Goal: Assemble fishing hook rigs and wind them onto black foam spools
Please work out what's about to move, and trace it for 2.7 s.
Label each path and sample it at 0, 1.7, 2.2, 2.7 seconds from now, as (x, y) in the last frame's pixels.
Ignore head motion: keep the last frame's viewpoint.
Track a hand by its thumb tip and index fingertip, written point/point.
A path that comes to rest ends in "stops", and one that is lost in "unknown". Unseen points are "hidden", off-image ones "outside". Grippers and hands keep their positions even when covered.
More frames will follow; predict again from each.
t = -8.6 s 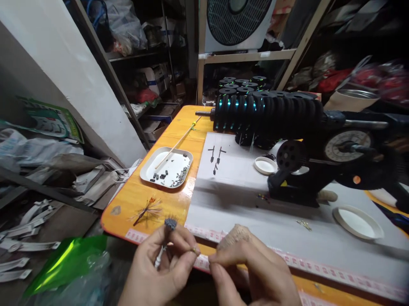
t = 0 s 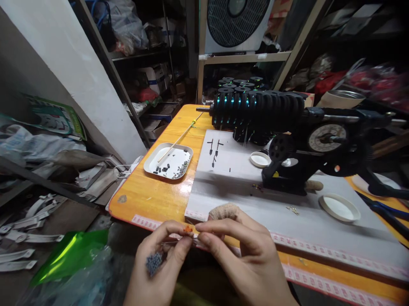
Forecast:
bunch of gray rubber line stoppers: (153, 263) hidden hidden (117, 276)
bunch of orange stoppers on wire loops: (189, 231) hidden hidden (140, 241)
fishing line rig with small black fittings: hidden (198, 256) (194, 258) (189, 261)
right hand: (204, 233)/(196, 233) (217, 259)/(207, 265) (207, 260)/(196, 264) (211, 258)/(203, 269)

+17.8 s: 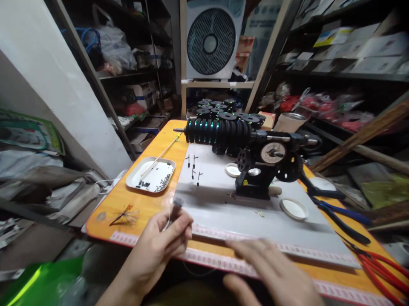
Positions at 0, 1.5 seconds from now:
bunch of gray rubber line stoppers: (177, 204) (105, 229)
left hand: (192, 213)/(187, 225) (131, 215)/(131, 217)
right hand: (233, 268)/(231, 239) (176, 246)/(165, 249)

